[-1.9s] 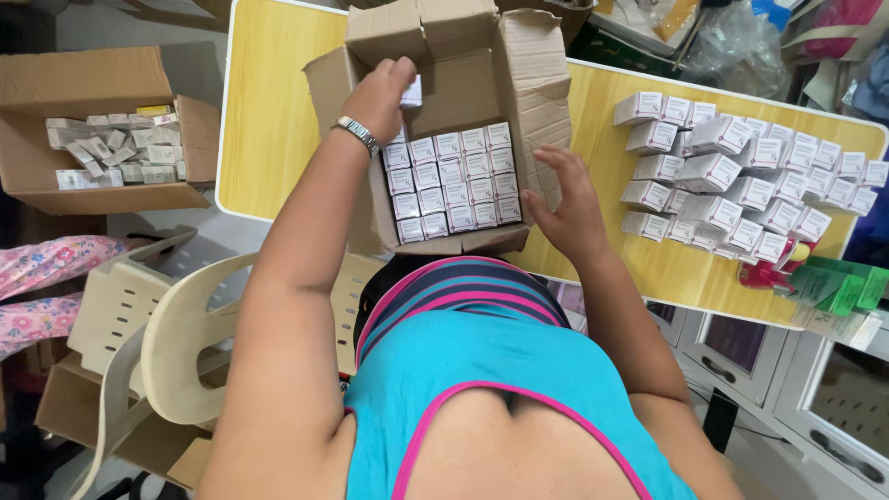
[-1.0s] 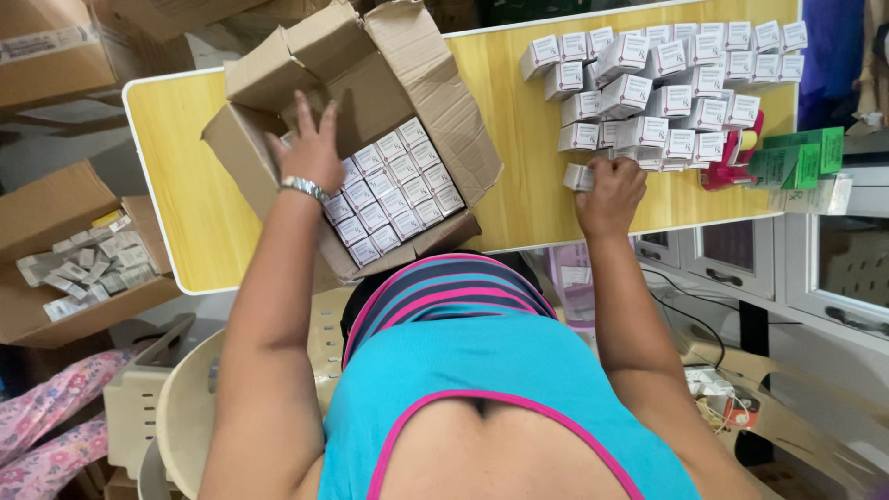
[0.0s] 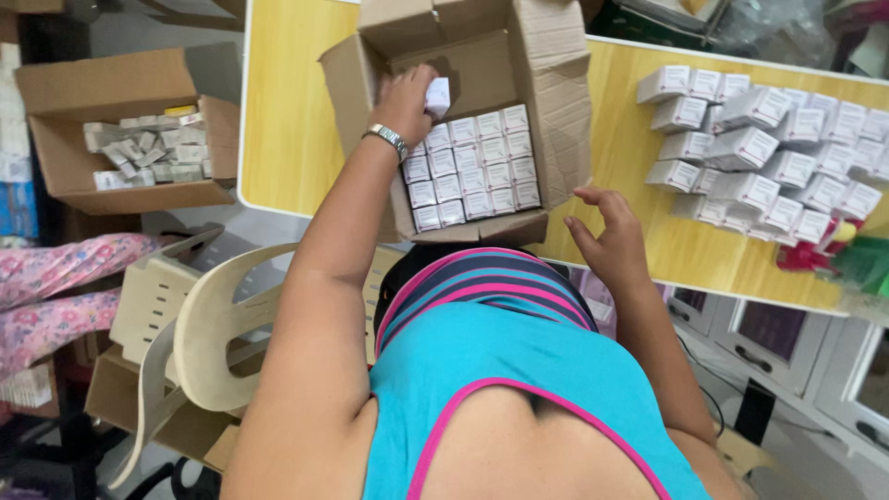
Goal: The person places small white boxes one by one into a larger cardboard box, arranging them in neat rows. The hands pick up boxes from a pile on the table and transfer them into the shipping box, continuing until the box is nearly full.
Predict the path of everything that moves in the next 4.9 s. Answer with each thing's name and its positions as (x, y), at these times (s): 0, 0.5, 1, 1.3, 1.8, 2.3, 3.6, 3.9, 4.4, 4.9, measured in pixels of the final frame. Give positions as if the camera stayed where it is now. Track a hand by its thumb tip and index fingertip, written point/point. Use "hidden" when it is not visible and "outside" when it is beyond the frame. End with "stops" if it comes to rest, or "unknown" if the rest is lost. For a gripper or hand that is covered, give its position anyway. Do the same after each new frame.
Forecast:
small white box: (436, 94) (448, 114) stops
small white box: (746, 147) (748, 149) (628, 160) (488, 105) (450, 85) (436, 82) stops
small white box: (747, 190) (747, 190) (747, 190) (747, 190) (770, 188) (734, 180) (473, 100) stops
small white box: (758, 107) (758, 107) (758, 107) (758, 107) (758, 107) (758, 107) (758, 107) (751, 105) (531, 91) (503, 114)
left hand: (426, 113)/(430, 81) (433, 117)/(442, 77) (550, 200)/(568, 127) (485, 120)/(497, 83) (467, 101)/(445, 63) (507, 138)/(483, 75) (492, 122)/(486, 106) (508, 101)/(484, 46) (545, 119)/(540, 58) (514, 126)/(516, 90)
right hand: (568, 221)/(579, 194) (742, 184)/(786, 142) (621, 177)/(666, 143) (578, 179)/(618, 135) (742, 218)/(767, 184) (724, 197)/(763, 172) (745, 176)/(769, 127) (773, 120)/(792, 70) (569, 154)/(623, 78) (741, 202)/(760, 177)

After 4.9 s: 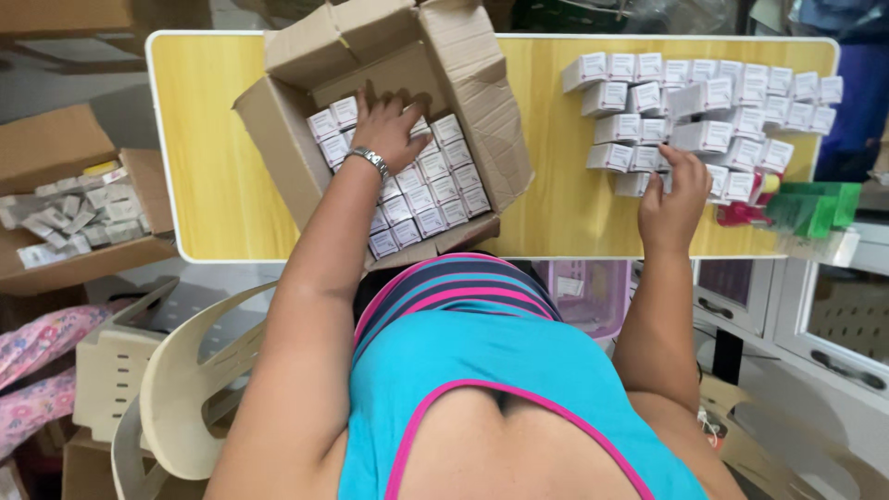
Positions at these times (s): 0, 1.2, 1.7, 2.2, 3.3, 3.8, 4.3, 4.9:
small white box: (633, 183) (512, 192) (426, 83) (432, 108) stops
small white box: hidden (638, 185) (638, 185) (626, 186) (382, 93) (375, 102) (373, 104) (369, 108)
small white box: (586, 69) (586, 69) (586, 69) (586, 69) (586, 69) (576, 71) (495, 39) (332, 86)
left hand: (432, 139)/(427, 103) (494, 223)/(514, 165) (435, 97)/(420, 59) (452, 152)/(430, 94) (380, 109)/(382, 79) (394, 120)/(382, 78) (437, 136)/(395, 69) (317, 91)/(323, 82)
right hand: (652, 176)/(663, 151) (501, 209)/(523, 161) (564, 201)/(578, 171) (616, 204)/(644, 175) (551, 185)/(566, 164) (596, 77)/(592, 17) (520, 75)/(523, 23) (536, 146)/(540, 125)

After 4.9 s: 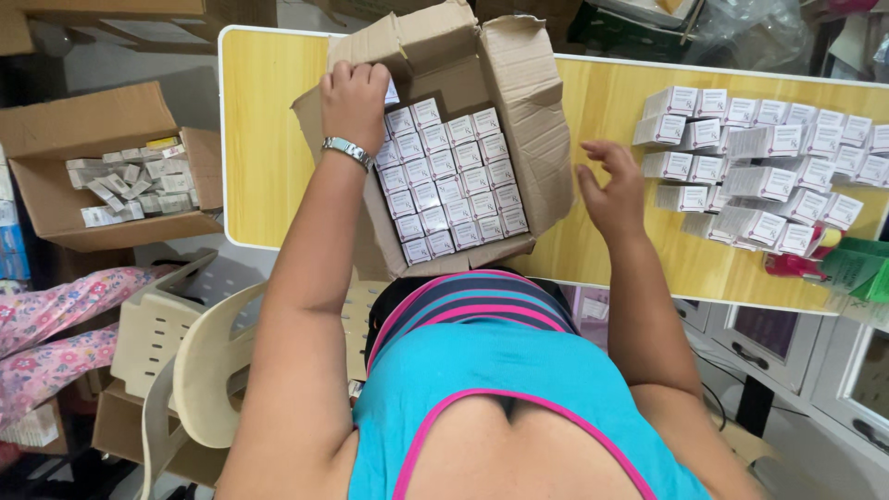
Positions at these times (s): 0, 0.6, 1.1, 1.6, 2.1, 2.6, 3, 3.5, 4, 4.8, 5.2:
small white box: (388, 92) (358, 104) stops
small white box: (661, 129) (652, 128) (618, 133) (423, 73) (445, 110) (453, 106) stops
small white box: (670, 165) (670, 165) (670, 165) (670, 165) (659, 169) (534, 170) (455, 84) (472, 102) (588, 128) stops
small white box: (674, 101) (674, 101) (674, 101) (674, 101) (674, 101) (674, 101) (674, 101) (656, 107) (548, 112) (398, 104) (494, 102)
left hand: (372, 95)/(379, 86) (376, 110)/(369, 92) (505, 181)/(501, 114) (438, 87)/(416, 45) (455, 128)/(447, 89) (528, 183)/(547, 156) (460, 99)/(447, 55) (489, 156)/(478, 104) (503, 174)/(501, 131) (412, 122)/(394, 83) (353, 131)/(276, 105)
right hand: (581, 168)/(587, 148) (635, 144)/(673, 129) (611, 145)/(648, 133) (614, 155)/(642, 130) (673, 180)/(673, 159) (534, 194)/(563, 149) (605, 214)/(631, 183) (679, 125)/(686, 71) (557, 142)/(576, 93) (645, 215)/(659, 201) (531, 211)/(582, 162)

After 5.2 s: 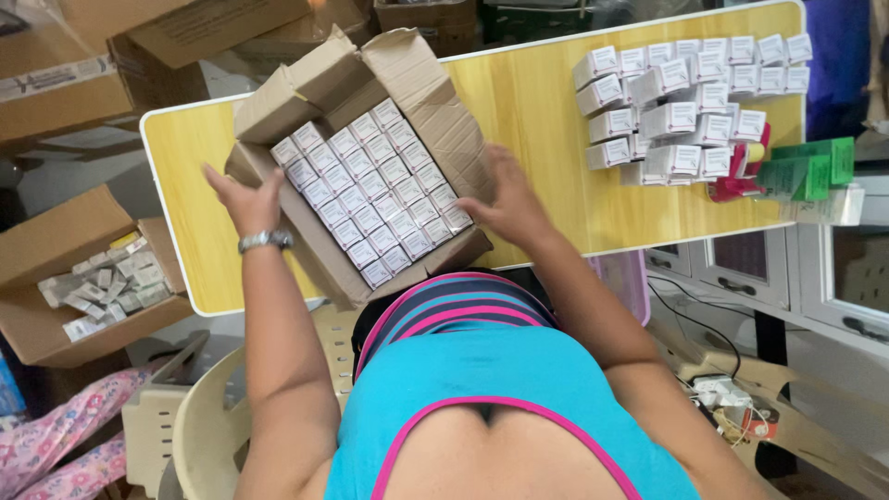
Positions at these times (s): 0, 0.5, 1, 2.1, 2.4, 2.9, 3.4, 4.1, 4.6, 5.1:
open cardboard shipping box: (364, 169) (404, 158) (454, 157) (356, 186) stops
small white box: hidden hidden hidden (375, 142) (375, 110) (393, 109) stops
small white box: hidden hidden hidden hidden hidden hidden (502, 66) (460, 87) stops
small white box: (671, 119) (671, 119) (671, 119) (671, 119) (671, 119) (671, 119) (671, 119) (671, 119) (571, 98) (480, 76)
small white box: (675, 160) (675, 160) (675, 160) (675, 160) (675, 160) (675, 160) (675, 160) (675, 160) (675, 160) (625, 153)
left hand: (281, 172)/(200, 167) (352, 179)/(360, 183) (393, 172)/(364, 133) (373, 185)/(350, 136) (365, 184)/(367, 150) (366, 184)/(359, 144) (374, 185)/(367, 147) (396, 187)/(385, 154) (406, 189)/(391, 156) (409, 188)/(393, 156)
right hand: (462, 203)/(493, 145) (499, 202)/(509, 160) (535, 222)/(562, 178) (452, 138)/(437, 99) (420, 114)/(401, 87) (561, 97)/(554, 55) (505, 98)/(510, 50) (532, 114)/(519, 80) (594, 117)/(594, 78) (490, 91)/(481, 80)

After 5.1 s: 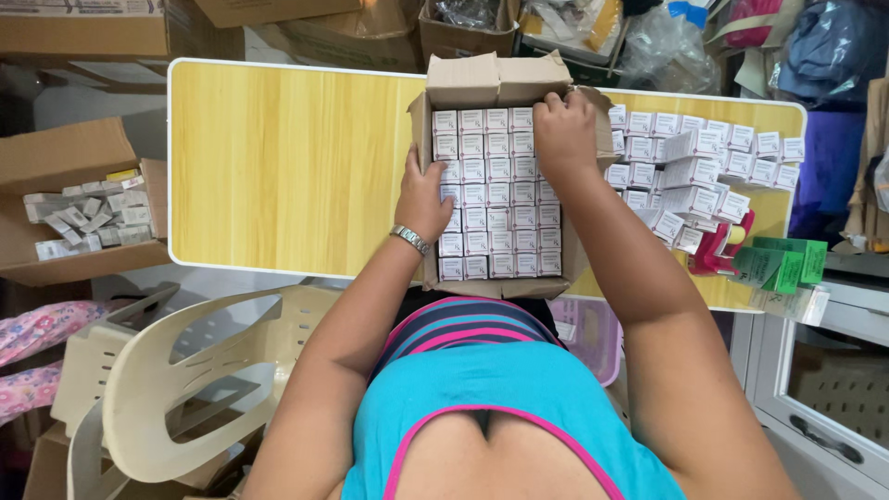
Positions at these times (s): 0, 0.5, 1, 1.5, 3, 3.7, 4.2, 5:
small white box: (636, 214) (628, 203) (621, 193) (445, 113) (455, 100) stops
small white box: hidden hidden hidden hidden (702, 175) (696, 170) (536, 170) (461, 157)
left hand: (451, 200)/(444, 166) (455, 201)/(450, 168) (439, 187)/(430, 138) (431, 186)/(419, 138) (434, 186)/(423, 138) (439, 192)/(456, 138) (445, 192)/(432, 133) (449, 197)/(464, 138)
right hand: (550, 129)/(543, 117) (629, 199)/(639, 158) (616, 212)/(637, 183) (451, 129)/(438, 86) (451, 154)/(446, 134) (676, 176)/(750, 155) (542, 194)/(571, 151) (706, 157)/(717, 107)

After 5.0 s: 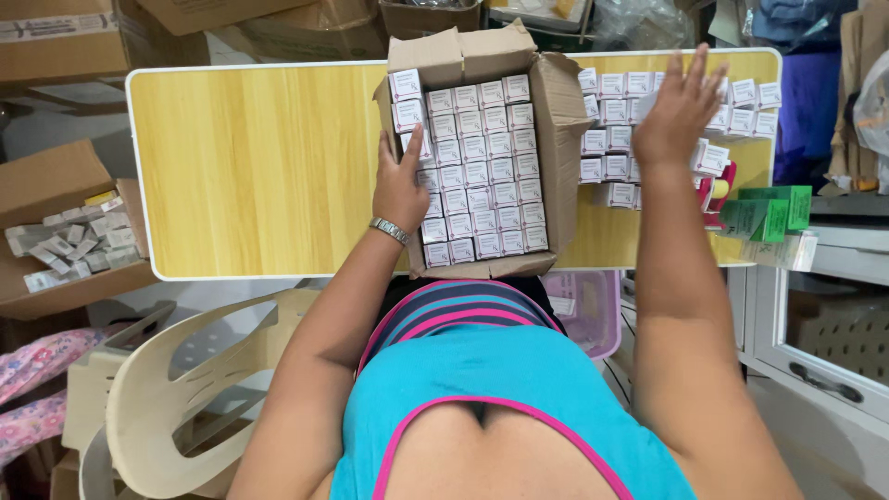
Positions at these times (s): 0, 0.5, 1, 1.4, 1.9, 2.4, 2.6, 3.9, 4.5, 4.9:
small white box: (647, 107) (493, 88) (439, 83) stops
small white box: (684, 157) (684, 157) (684, 157) (693, 154) (500, 92) (470, 84) stops
small white box: (590, 169) (590, 169) (590, 169) (590, 169) (590, 169) (590, 169) (590, 173) (590, 202) (496, 86) (504, 82)
right hand: (669, 113)/(673, 59) (492, 110)/(507, 66) (475, 123)/(493, 72) (678, 163)/(714, 136) (502, 108)/(505, 69) (512, 125)/(513, 95) (592, 157)/(588, 133) (600, 210)/(594, 190) (494, 101)/(493, 64) (614, 164)/(620, 144)

